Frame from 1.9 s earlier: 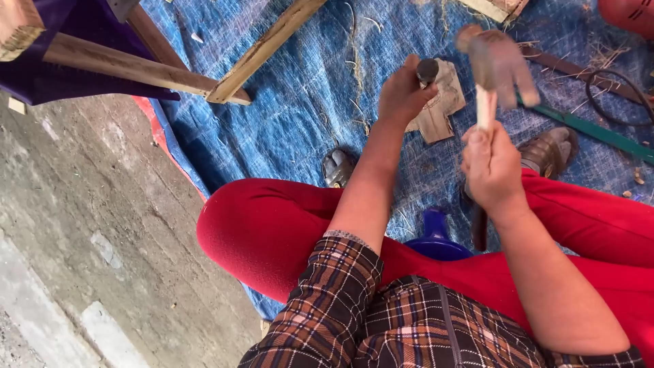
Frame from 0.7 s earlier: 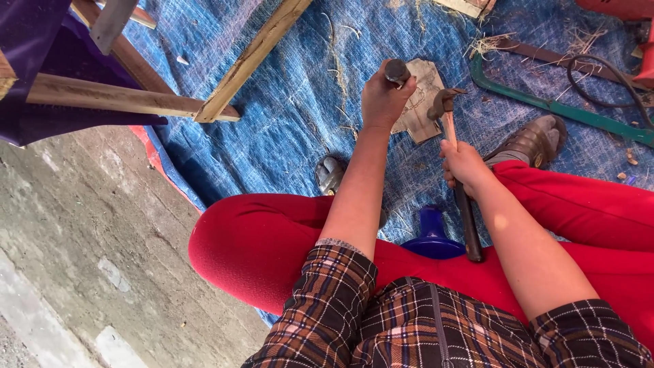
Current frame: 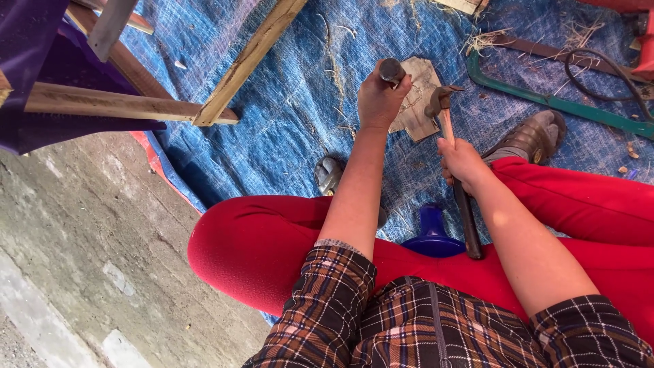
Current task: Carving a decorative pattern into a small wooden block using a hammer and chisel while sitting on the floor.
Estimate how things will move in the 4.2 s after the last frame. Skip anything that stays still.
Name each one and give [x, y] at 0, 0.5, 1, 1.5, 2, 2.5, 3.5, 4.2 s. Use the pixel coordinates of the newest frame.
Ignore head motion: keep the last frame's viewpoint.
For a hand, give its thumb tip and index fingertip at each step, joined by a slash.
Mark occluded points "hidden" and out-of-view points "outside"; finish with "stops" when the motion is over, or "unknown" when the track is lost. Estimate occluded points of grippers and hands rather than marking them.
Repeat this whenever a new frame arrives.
claw hammer: [449, 133] [449, 130] [433, 128] [439, 119] [439, 115] [454, 115] [447, 133] [448, 134]
dark-handled chisel: [391, 75] [396, 80] [401, 73] [401, 84] [402, 78] [405, 76] [390, 74] [389, 73]
left hand: [408, 79]/[400, 70] [411, 82]/[398, 78] [413, 82]/[403, 82] [418, 91]/[410, 68] [417, 81]/[399, 62] [420, 80]/[406, 73] [404, 79]/[399, 77] [407, 78]/[400, 79]
right hand: [442, 139]/[440, 153] [442, 138]/[441, 152] [435, 144]/[446, 141] [443, 134]/[446, 143] [437, 136]/[439, 142] [457, 131]/[445, 144] [445, 137]/[440, 153] [445, 137]/[439, 154]

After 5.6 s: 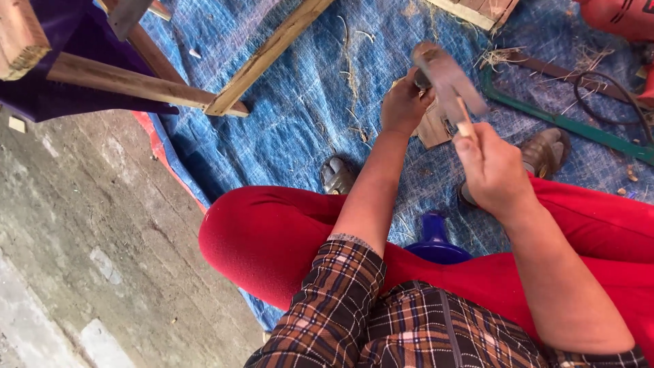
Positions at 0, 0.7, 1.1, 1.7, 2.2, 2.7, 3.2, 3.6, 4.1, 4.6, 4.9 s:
claw hammer: [464, 123] [500, 127] [511, 107] [522, 106] [526, 107] [521, 105] [494, 109] [487, 115] [500, 104] [513, 113] [496, 110]
dark-handled chisel: [421, 82] [431, 78] [423, 79] [419, 77] [421, 77] [432, 78] [442, 74] [447, 71] [453, 69] [452, 69] [447, 66]
left hand: [437, 87]/[422, 76] [438, 89]/[432, 76] [433, 91]/[427, 71] [430, 87]/[429, 74] [433, 86]/[429, 76] [440, 87]/[439, 73] [447, 89]/[443, 75] [448, 88]/[444, 75] [452, 85]/[449, 69] [448, 87]/[446, 74] [447, 88]/[449, 64]
right hand: [460, 138]/[461, 141] [495, 148]/[480, 136] [505, 125]/[491, 134] [517, 120]/[499, 131] [521, 119]/[502, 132] [514, 124]/[500, 131] [488, 129]/[486, 137] [483, 131]/[481, 137] [495, 128]/[487, 138] [504, 133]/[489, 137] [488, 132]/[480, 138]

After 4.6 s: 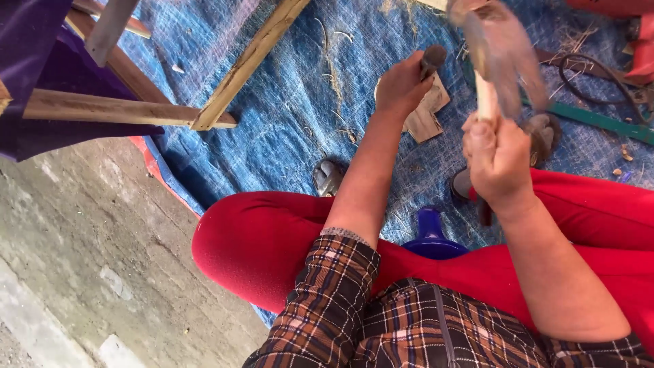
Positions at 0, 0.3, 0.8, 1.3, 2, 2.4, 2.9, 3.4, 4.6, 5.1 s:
claw hammer: [487, 104] [472, 102] [486, 91] [469, 112] [471, 100] [435, 109] [433, 105] [440, 106] [452, 134] [450, 131]
dark-handled chisel: [431, 61] [425, 59] [381, 67] [379, 71] [393, 65] [399, 69] [401, 71] [399, 68] [375, 73] [378, 69]
left hand: [429, 79]/[425, 67] [427, 81]/[428, 56] [399, 69]/[382, 71] [395, 73]/[385, 77] [407, 74]/[394, 59] [415, 79]/[403, 71] [411, 83]/[404, 63] [410, 78]/[397, 68] [389, 74]/[382, 78] [394, 73]/[384, 78]
right hand: [481, 125]/[467, 129] [466, 124]/[459, 131] [483, 107]/[471, 123] [465, 117]/[457, 135] [468, 112]/[458, 126] [437, 125]/[438, 131] [439, 123]/[434, 134] [440, 124]/[433, 137] [449, 137]/[444, 154] [447, 137]/[442, 153]

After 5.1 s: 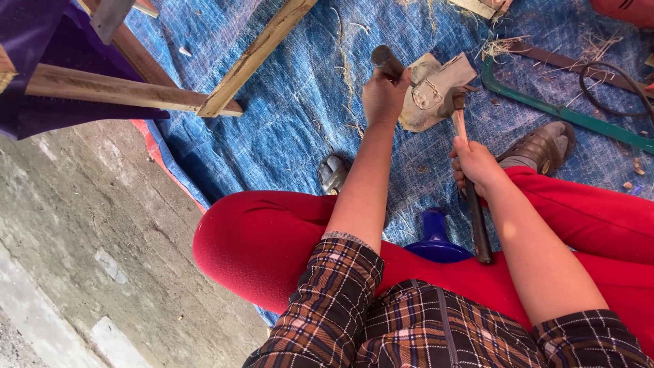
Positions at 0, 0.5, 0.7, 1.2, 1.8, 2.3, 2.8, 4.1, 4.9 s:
claw hammer: [462, 133] [462, 120] [454, 119] [450, 131] [465, 127] [445, 112] [455, 130] [452, 139] [451, 138]
dark-handled chisel: [390, 66] [402, 76] [409, 78] [413, 77] [420, 67] [413, 72] [410, 67] [404, 61] [405, 63]
left hand: [407, 70]/[396, 75] [421, 79]/[400, 86] [423, 82]/[404, 84] [417, 84]/[410, 82] [425, 78]/[414, 70] [421, 80]/[409, 78] [424, 78]/[409, 74] [417, 68]/[405, 61] [419, 70]/[407, 65]
right hand: [458, 138]/[452, 155] [459, 127]/[450, 146] [444, 133]/[442, 147] [455, 144]/[433, 153] [456, 146]/[445, 150] [450, 123]/[436, 143] [458, 129]/[446, 153] [452, 140]/[444, 159] [450, 138]/[442, 160]

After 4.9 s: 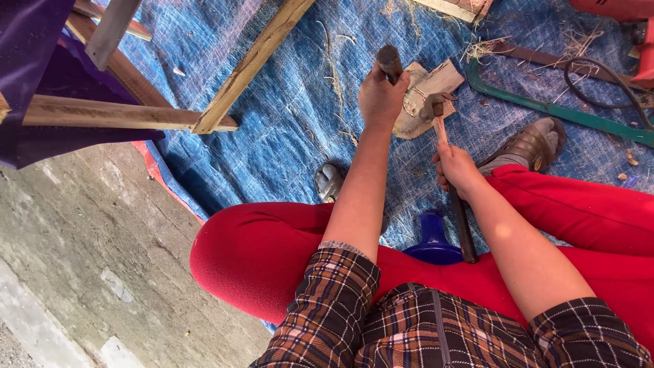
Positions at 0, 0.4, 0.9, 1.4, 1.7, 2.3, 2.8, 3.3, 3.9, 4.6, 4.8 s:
claw hammer: [442, 139] [443, 139] [442, 139] [473, 111] [432, 118] [447, 124] [452, 128] [443, 139] stops
dark-handled chisel: [391, 67] [391, 66] [403, 71] [401, 77] [397, 79] [404, 71] [403, 74] [419, 61] [365, 77] [391, 79] [390, 79]
left hand: [406, 74]/[394, 69] [406, 73]/[393, 70] [416, 76]/[399, 69] [418, 82]/[395, 73] [412, 81]/[395, 69] [419, 78]/[398, 66] [419, 81]/[400, 75] [429, 75]/[419, 71] [379, 75]/[369, 69] [409, 78]/[395, 79] [408, 79]/[395, 75]
right hand: [442, 140]/[435, 161] [443, 140]/[436, 160] [442, 139]/[436, 159] [473, 125]/[445, 134] [433, 131]/[431, 139] [446, 133]/[438, 142] [453, 130]/[442, 149] [442, 143]/[436, 158] stops

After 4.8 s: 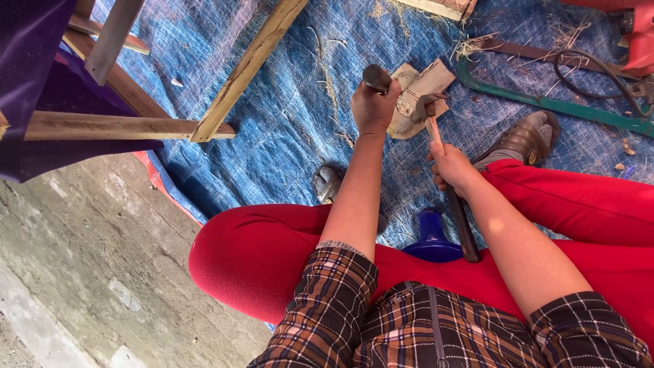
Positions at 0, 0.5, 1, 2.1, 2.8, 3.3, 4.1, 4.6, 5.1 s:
claw hammer: [436, 141] [435, 140] [454, 104] [459, 116] [463, 118] [635, 256] [643, 252] [613, 270] [598, 272]
dark-handled chisel: [380, 82] [384, 80] [387, 83] [400, 80] [398, 75] [350, 115] [334, 105] [322, 104] [326, 99]
small carved wooden block: [413, 99] [413, 99] [413, 99] [413, 99] [413, 99] [374, 129] [369, 104] stops
left hand: [398, 81]/[386, 77] [405, 79]/[389, 83] [409, 82]/[390, 80] [411, 86]/[401, 73] [410, 85]/[400, 66] [364, 113]/[346, 119] [347, 107]/[335, 99] [319, 100]/[316, 101] [334, 101]/[325, 89]
right hand: [435, 141]/[430, 158] [435, 140]/[429, 157] [458, 115]/[438, 128] [453, 143]/[447, 129] [466, 139]/[446, 139] outside outside/[635, 208] outside [627, 184]/[624, 191]

